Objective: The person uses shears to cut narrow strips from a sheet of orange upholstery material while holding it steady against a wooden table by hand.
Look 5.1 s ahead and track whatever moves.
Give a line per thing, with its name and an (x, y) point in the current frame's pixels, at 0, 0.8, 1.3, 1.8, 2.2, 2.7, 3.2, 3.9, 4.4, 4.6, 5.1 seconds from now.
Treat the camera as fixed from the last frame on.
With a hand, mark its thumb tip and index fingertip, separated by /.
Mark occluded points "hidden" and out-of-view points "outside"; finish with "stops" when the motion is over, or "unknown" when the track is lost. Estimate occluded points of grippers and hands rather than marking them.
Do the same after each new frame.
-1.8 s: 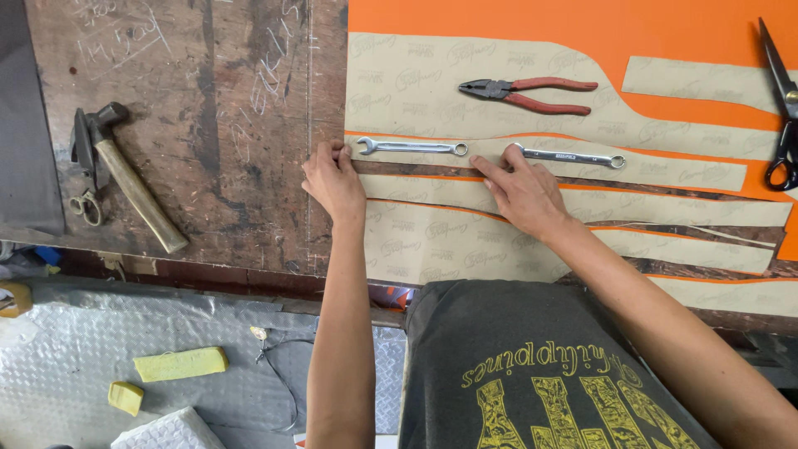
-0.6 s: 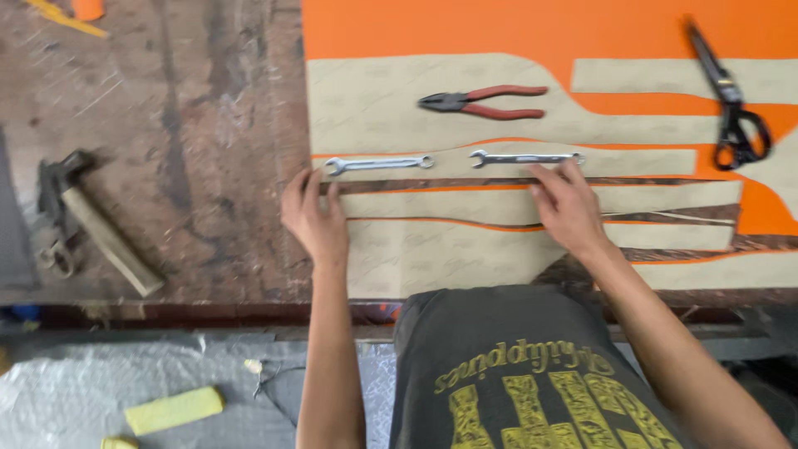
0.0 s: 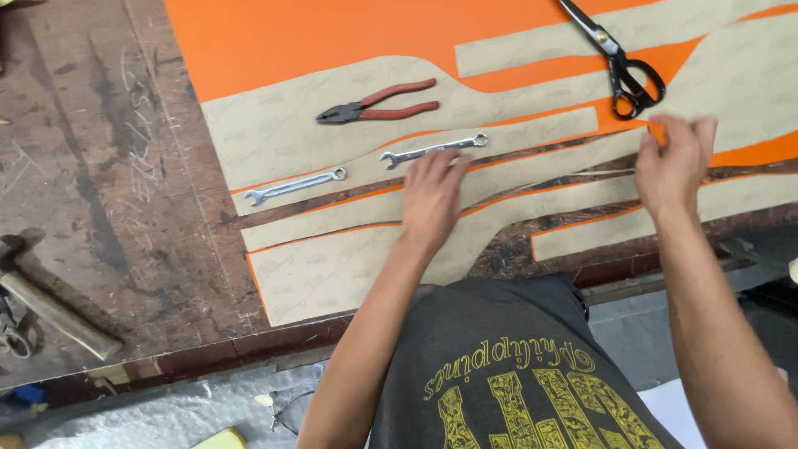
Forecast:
black-handled shears: (615, 56) (653, 127) (649, 232) (639, 227) (643, 217) (654, 225) (694, 168) (683, 158) (678, 160) (673, 161) (662, 168)
left hand: (452, 185)/(467, 157) (545, 164)/(568, 139) (555, 151)/(587, 131) (552, 158)/(582, 136) (551, 164)/(584, 140) (556, 166)/(585, 140) (559, 164)/(585, 148) (564, 159)/(588, 151) (567, 166)/(589, 153) (569, 166)/(591, 154) (541, 165)/(553, 158)
right hand: (649, 140)/(653, 126) (655, 174)/(637, 174) (643, 283)/(613, 274) (625, 271)/(604, 261) (627, 263)/(607, 251) (653, 273)/(626, 265) (741, 185)/(706, 185) (732, 163)/(706, 166) (724, 165)/(696, 164) (721, 168)/(695, 165) (716, 169)/(688, 169)

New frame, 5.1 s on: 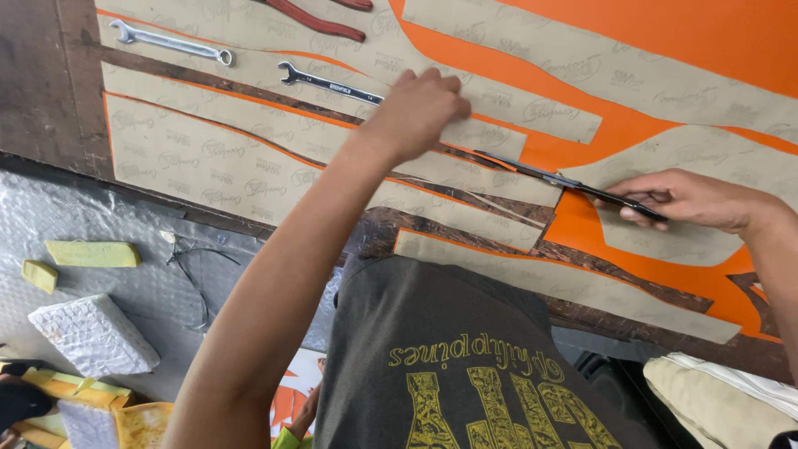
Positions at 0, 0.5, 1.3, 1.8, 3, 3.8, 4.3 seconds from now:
black-handled shears: (567, 183) (561, 182) (540, 177) (529, 174) (557, 237) (629, 169) (630, 173)
left hand: (444, 119)/(462, 118) (431, 132)/(434, 106) (435, 135)/(438, 107) (439, 135)/(441, 108) (459, 192)/(486, 160) stops
right hand: (624, 210)/(605, 198) (620, 204)/(598, 194) (584, 207)/(579, 192) (576, 202)/(565, 192) (602, 296)/(562, 285) (699, 203)/(678, 196) (723, 200)/(672, 194)

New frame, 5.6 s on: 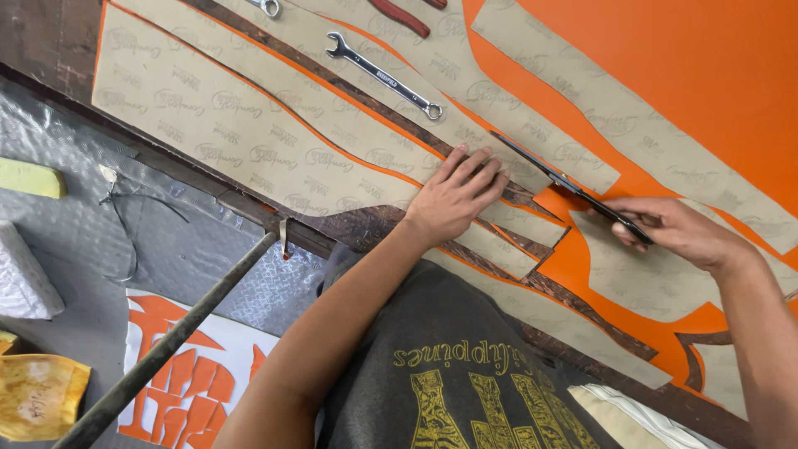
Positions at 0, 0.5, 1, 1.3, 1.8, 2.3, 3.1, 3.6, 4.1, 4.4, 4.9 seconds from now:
black-handled shears: (567, 185) (553, 176) (534, 165) (531, 161) (519, 148) (508, 139) (497, 115) (494, 93) (485, 83) (472, 77) (440, 65)
left hand: (475, 200)/(505, 173) (482, 201)/(509, 173) (486, 203)/(507, 177) (490, 203)/(510, 176) (492, 207)/(508, 185) (423, 146)/(418, 110) (394, 95)/(332, 45) (398, 93)/(337, 46) (401, 95)/(343, 45) stops
right hand: (630, 231)/(597, 210) (607, 217)/(580, 204) (575, 214)/(557, 200) (571, 205)/(553, 196) (564, 192)/(542, 182) (548, 180)/(530, 172) (537, 151)/(520, 146) (548, 129)/(527, 121) (548, 110)/(520, 105) (527, 105)/(505, 100) (484, 92)/(473, 94)

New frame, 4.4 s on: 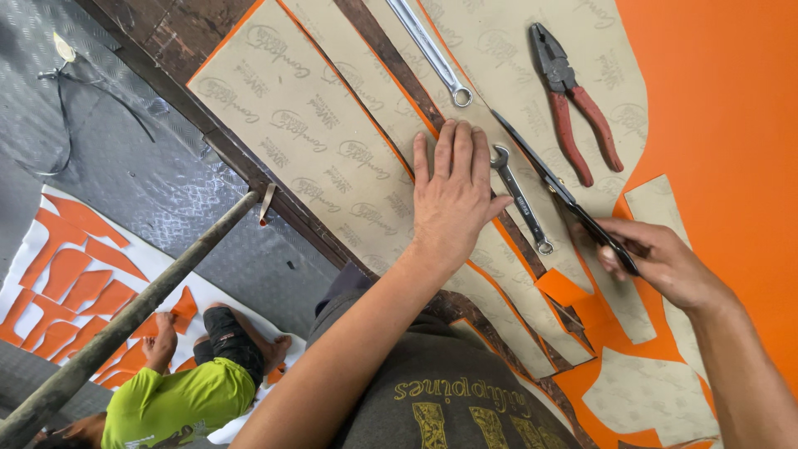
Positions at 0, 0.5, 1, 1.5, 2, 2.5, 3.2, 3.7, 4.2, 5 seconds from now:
black-handled shears: (564, 193) (543, 174) (548, 171) (547, 172) (528, 153) (510, 129) (485, 94) (470, 70) (458, 50) (663, 288)
left hand: (509, 203)/(477, 131) (512, 201)/(478, 131) (496, 152)/(441, 88) (460, 115)/(388, 21) (460, 118)/(394, 24) (463, 119)/(398, 27) (464, 123)/(401, 34) (464, 122)/(404, 33) (465, 125)/(406, 36) (444, 108)/(400, 4)
right hand: (608, 254)/(585, 233) (585, 235)/(565, 220) (593, 239)/(570, 220) (586, 242)/(566, 221) (568, 223)/(549, 207) (552, 203)/(535, 188) (536, 179)/(515, 165) (523, 161)/(507, 146) (512, 142)/(498, 129) (605, 310)/(606, 296)

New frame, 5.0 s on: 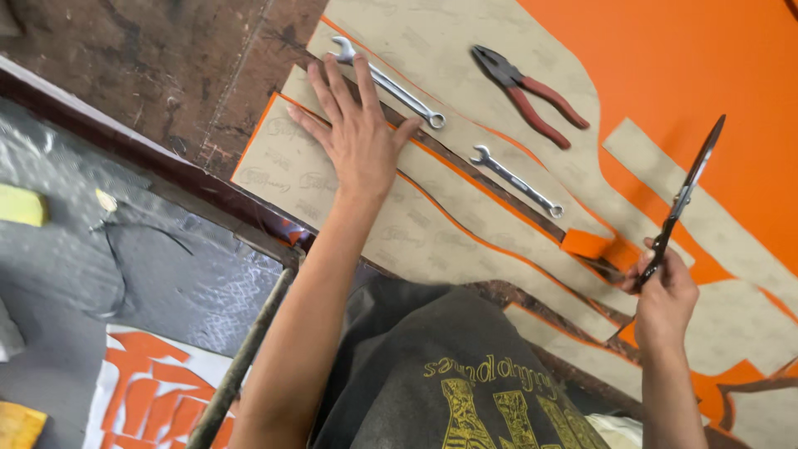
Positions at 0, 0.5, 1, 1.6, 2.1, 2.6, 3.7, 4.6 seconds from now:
black-handled shears: (680, 206) (695, 230) (721, 184) (721, 184) (721, 184) (721, 184) (688, 242) (614, 352)
larger silver wrench: (389, 84) (389, 84) (383, 51) (394, 16) outside outside stops
left hand: (421, 125)/(358, 60) (382, 159)/(398, 122) (365, 43)/(385, 36) outside/(390, 8) outside (490, 132)/(507, 128) (614, 237)/(654, 220) (577, 230)/(606, 213)
right hand: (647, 257)/(643, 244) (638, 258)/(663, 246) (623, 251)/(645, 247) (496, 237)/(513, 228) (484, 237)/(501, 227) (507, 250)/(523, 242) (603, 242)/(601, 236) (525, 352)/(514, 331)

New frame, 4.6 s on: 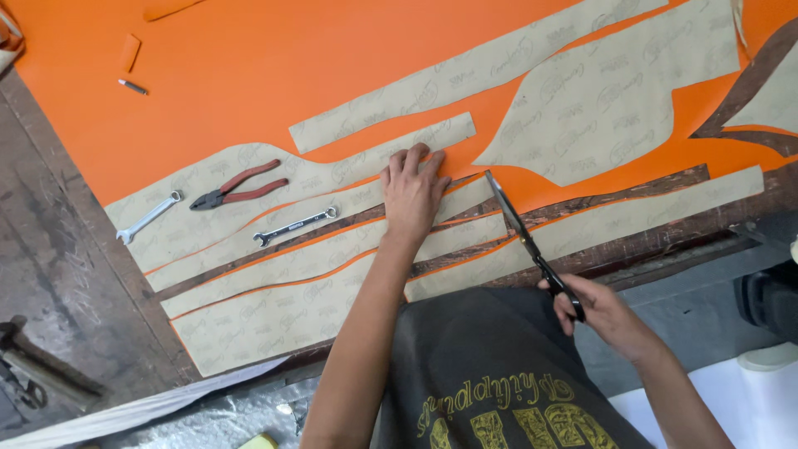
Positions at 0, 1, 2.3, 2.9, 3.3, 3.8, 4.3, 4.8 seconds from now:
black-handled shears: (532, 247) (481, 214) (472, 199) (473, 223) (464, 209) (473, 208) (515, 192) (522, 178)
larger silver wrench: (150, 217) (150, 217) (150, 217) (150, 217) (151, 214) (185, 186) (399, 121) (372, 146)
left hand: (447, 182)/(440, 151) (454, 162)/(454, 128) (451, 172)/(462, 128) (394, 161)/(400, 132) (160, 222)/(157, 201) (185, 198)/(187, 186) (381, 131)/(394, 119) (333, 163)/(333, 150)
right hand: (559, 296)/(540, 284) (480, 267)/(468, 256) (467, 249)/(454, 239) (485, 281)/(481, 261) (513, 261)/(502, 252) (515, 254)/(499, 245) (537, 253)/(522, 241) (555, 231)/(540, 226)

